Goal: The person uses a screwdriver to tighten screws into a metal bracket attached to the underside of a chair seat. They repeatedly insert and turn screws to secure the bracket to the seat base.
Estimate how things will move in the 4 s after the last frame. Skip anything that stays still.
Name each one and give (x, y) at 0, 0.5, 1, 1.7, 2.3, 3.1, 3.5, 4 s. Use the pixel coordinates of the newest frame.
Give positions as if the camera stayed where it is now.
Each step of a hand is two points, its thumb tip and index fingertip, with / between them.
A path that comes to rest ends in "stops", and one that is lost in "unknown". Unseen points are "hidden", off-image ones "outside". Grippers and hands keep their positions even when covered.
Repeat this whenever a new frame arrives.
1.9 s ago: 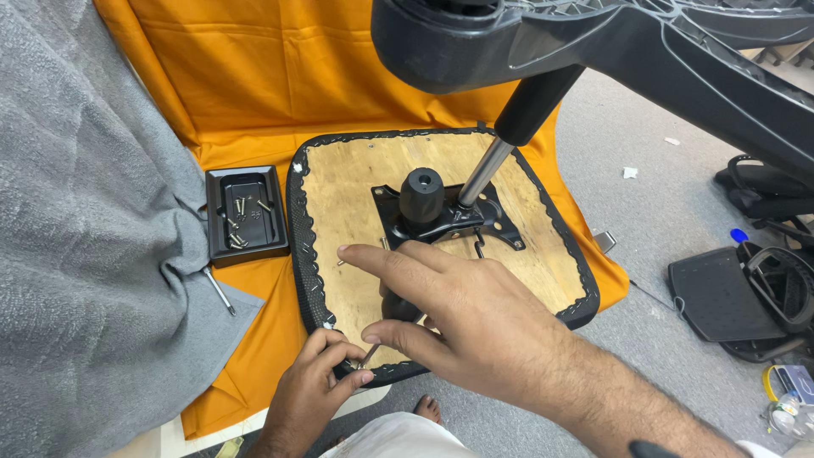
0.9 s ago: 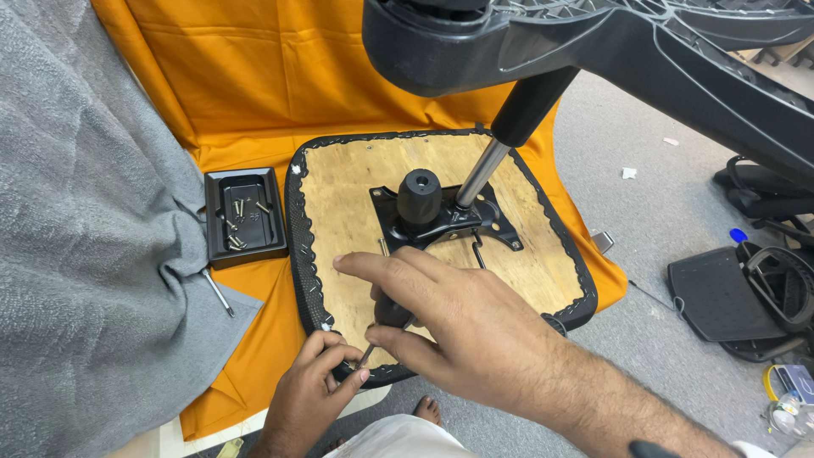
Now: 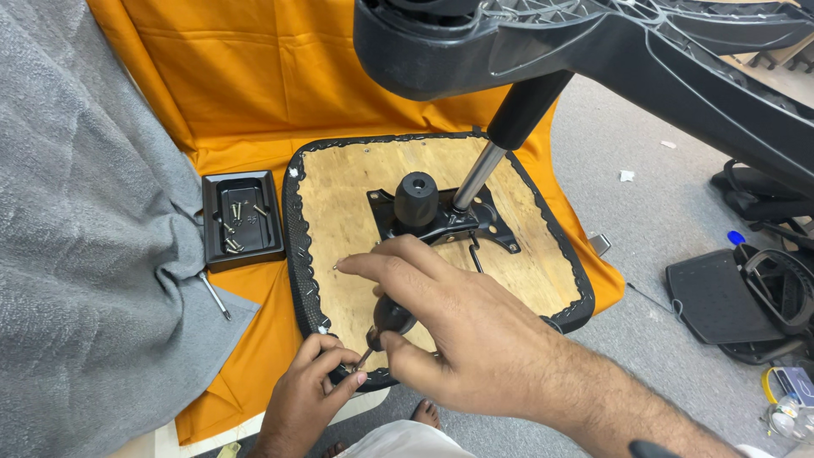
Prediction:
right hand: (395, 344)/(343, 263) (378, 340)/(335, 270) (375, 336)/(329, 257) (361, 354)/(333, 262) (376, 338)/(343, 268) (385, 351)/(342, 265) (364, 343)/(324, 259) (367, 334)/(324, 252)

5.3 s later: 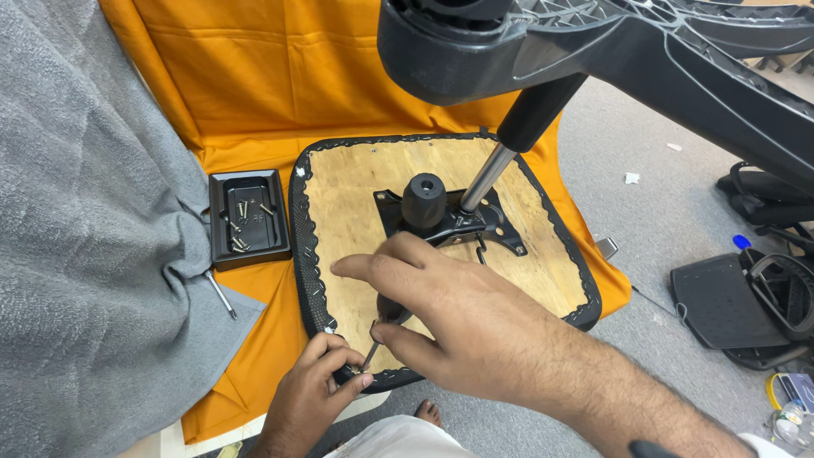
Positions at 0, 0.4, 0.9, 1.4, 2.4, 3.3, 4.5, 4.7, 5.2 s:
black-handled screwdriver: (387, 319) (391, 317) (406, 309) (424, 309) (551, 291) (548, 292) (527, 322) (521, 316) (517, 323)
silver screw: (359, 371) (358, 370) (353, 355) (346, 333) (367, 394) stops
silver screw: hidden (357, 257) (357, 257) (357, 257) (365, 276) (456, 360) (455, 381) stops
left hand: (372, 380)/(361, 361) (370, 379)/(361, 361) (365, 364)/(355, 348) (357, 340)/(351, 322) (333, 260)/(341, 252) (423, 334)/(422, 326) (435, 357)/(431, 349) stops
right hand: (377, 334)/(338, 269) (378, 343)/(388, 300) (414, 326)/(392, 280) (444, 323)/(462, 281) (579, 290)/(596, 272) (579, 286)/(597, 262) (549, 318)/(559, 273) (543, 312)/(552, 268) (536, 316)/(547, 277)

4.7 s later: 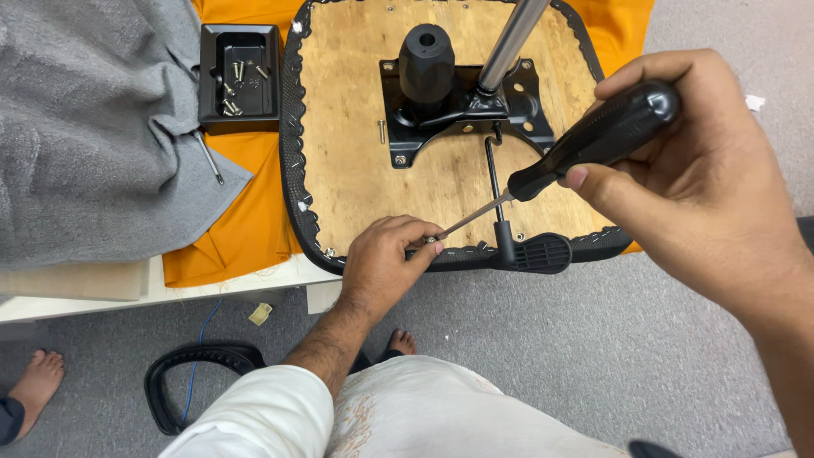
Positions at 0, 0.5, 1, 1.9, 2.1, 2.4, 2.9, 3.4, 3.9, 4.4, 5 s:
black-handled screwdriver: (544, 174) (534, 178) (497, 180) (501, 176) (502, 187) (517, 173) (515, 175) (502, 177) (514, 173) (510, 178) (504, 178)
silver screw: (430, 240) (429, 242) (448, 240) (486, 208) (484, 211) (498, 206) (485, 218) (475, 218) (491, 219) (481, 228) (479, 230)
right hand: (580, 172)/(610, 93) (566, 173)/(597, 99) (514, 184)/(516, 81) (492, 203)/(482, 90) (483, 219)/(474, 122) (510, 207)/(497, 102) (496, 187)/(501, 98) (471, 196)/(478, 91) (494, 179)/(503, 66) (507, 185)/(505, 74) (493, 190)/(501, 71)

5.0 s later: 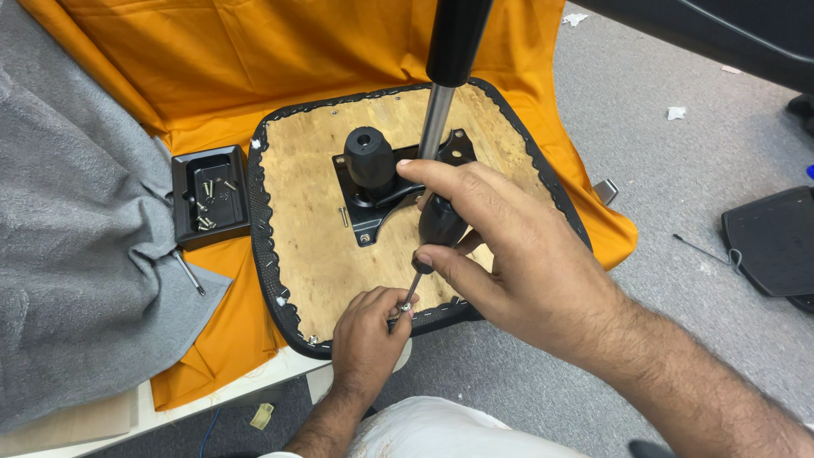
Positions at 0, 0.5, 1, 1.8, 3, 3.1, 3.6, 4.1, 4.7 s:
right hand: (425, 259)/(404, 169) (421, 262)/(392, 172) (420, 256)/(383, 167) (430, 257)/(410, 180) (433, 260)/(417, 191) (433, 260)/(410, 192) (426, 263)/(404, 172) (427, 263)/(406, 165) (422, 270)/(406, 164)

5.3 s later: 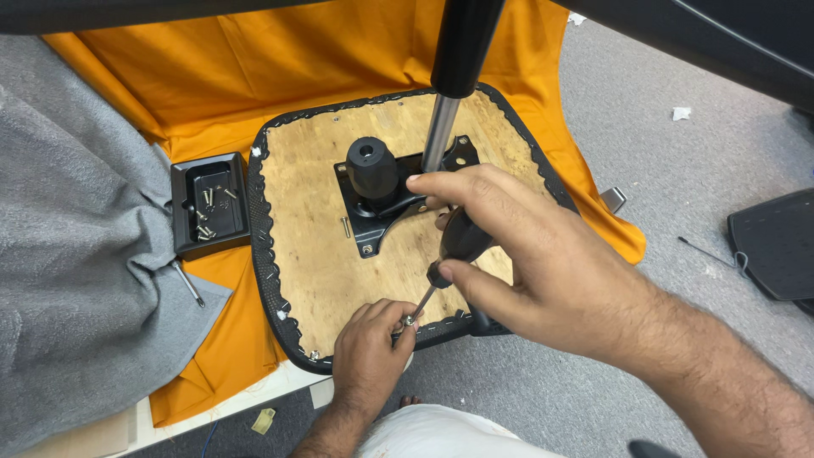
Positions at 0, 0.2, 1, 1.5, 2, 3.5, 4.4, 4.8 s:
right hand: (434, 276)/(408, 179) (433, 285)/(414, 185) (432, 279)/(405, 190) (434, 274)/(406, 182) (445, 270)/(404, 184) (455, 260)/(427, 168) (447, 282)/(419, 178) (440, 283)/(426, 191)

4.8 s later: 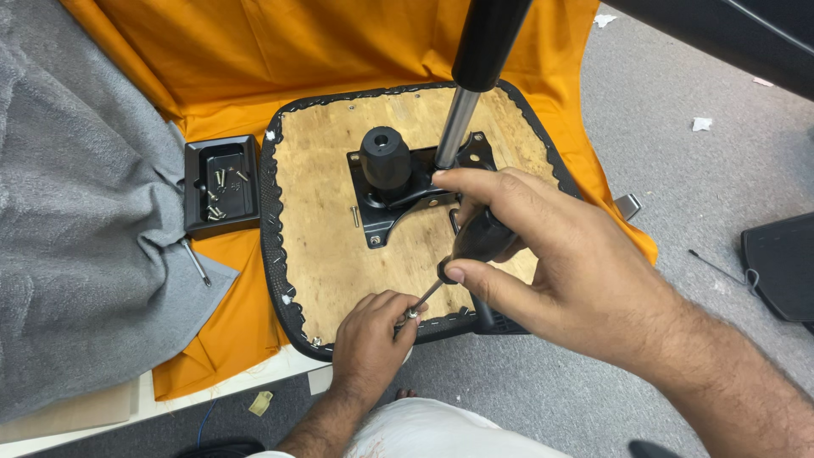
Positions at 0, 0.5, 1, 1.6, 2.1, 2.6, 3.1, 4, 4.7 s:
right hand: (449, 275)/(440, 180) (440, 280)/(426, 190) (454, 270)/(436, 164) (447, 273)/(432, 182) (458, 267)/(432, 168) (439, 287)/(427, 187) (433, 287)/(427, 175) (439, 264)/(427, 167) (446, 268)/(422, 179)

